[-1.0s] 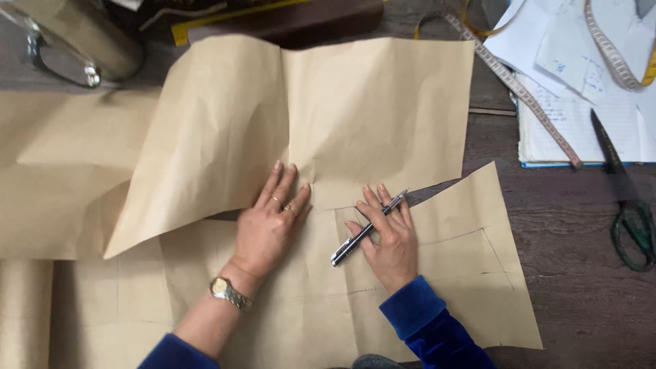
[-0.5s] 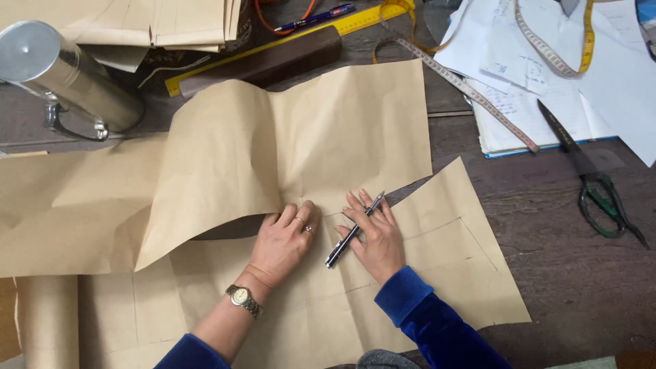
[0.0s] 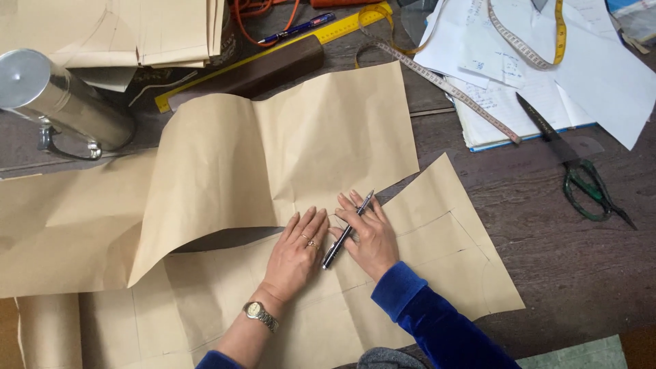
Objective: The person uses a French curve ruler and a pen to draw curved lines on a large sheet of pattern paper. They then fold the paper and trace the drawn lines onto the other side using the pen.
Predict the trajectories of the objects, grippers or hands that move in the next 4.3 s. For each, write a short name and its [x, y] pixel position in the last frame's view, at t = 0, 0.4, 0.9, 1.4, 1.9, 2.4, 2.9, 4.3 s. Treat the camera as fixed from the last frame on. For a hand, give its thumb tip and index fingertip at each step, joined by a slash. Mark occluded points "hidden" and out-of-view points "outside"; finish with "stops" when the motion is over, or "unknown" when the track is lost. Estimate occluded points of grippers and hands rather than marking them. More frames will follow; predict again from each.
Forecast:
black and silver pen: [347, 230] [420, 219] [453, 227] [454, 225] [455, 223] [454, 224] [453, 224] [452, 218]
large curled brown paper sheet: [261, 164] [257, 165] [257, 165] [257, 165] [257, 165] [257, 165] [257, 165] [227, 171]
left hand: [319, 242]/[328, 219] [318, 245]/[329, 221] [321, 245]/[331, 221] [321, 245]/[332, 219] [321, 244]/[332, 220] [320, 244]/[332, 220] [322, 243]/[332, 219] [212, 190]/[219, 177]
right hand: [329, 231]/[336, 213] [410, 209]/[410, 196] [447, 215]/[446, 208] stops

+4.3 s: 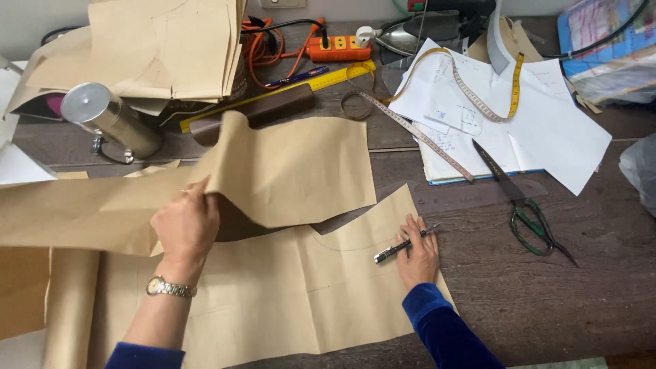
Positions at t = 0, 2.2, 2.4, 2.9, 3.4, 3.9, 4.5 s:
black and silver pen: [407, 243] [395, 163] stops
large curled brown paper sheet: [220, 184] [126, 220] [129, 217] [164, 219] [204, 193] stops
green-handled scissors: [518, 199] [518, 199] [518, 199] [518, 198] [529, 215] [548, 234] [550, 233]
translucent French curve ruler: [441, 199] [441, 199] [441, 199] [441, 199] [441, 199] [438, 218] [422, 121]
left hand: [202, 196]/[209, 187] [62, 273]/[85, 302] [89, 290]/[88, 289] [148, 273]/[138, 269] [287, 258]/[291, 238] [351, 223]/[353, 186] [356, 173]/[338, 174]
right hand: [399, 237]/[400, 231] [431, 171]/[438, 158] [511, 197]/[518, 185] [526, 226]/[536, 199] [536, 244]/[541, 221] [560, 261]/[560, 242] [552, 262]/[559, 245]

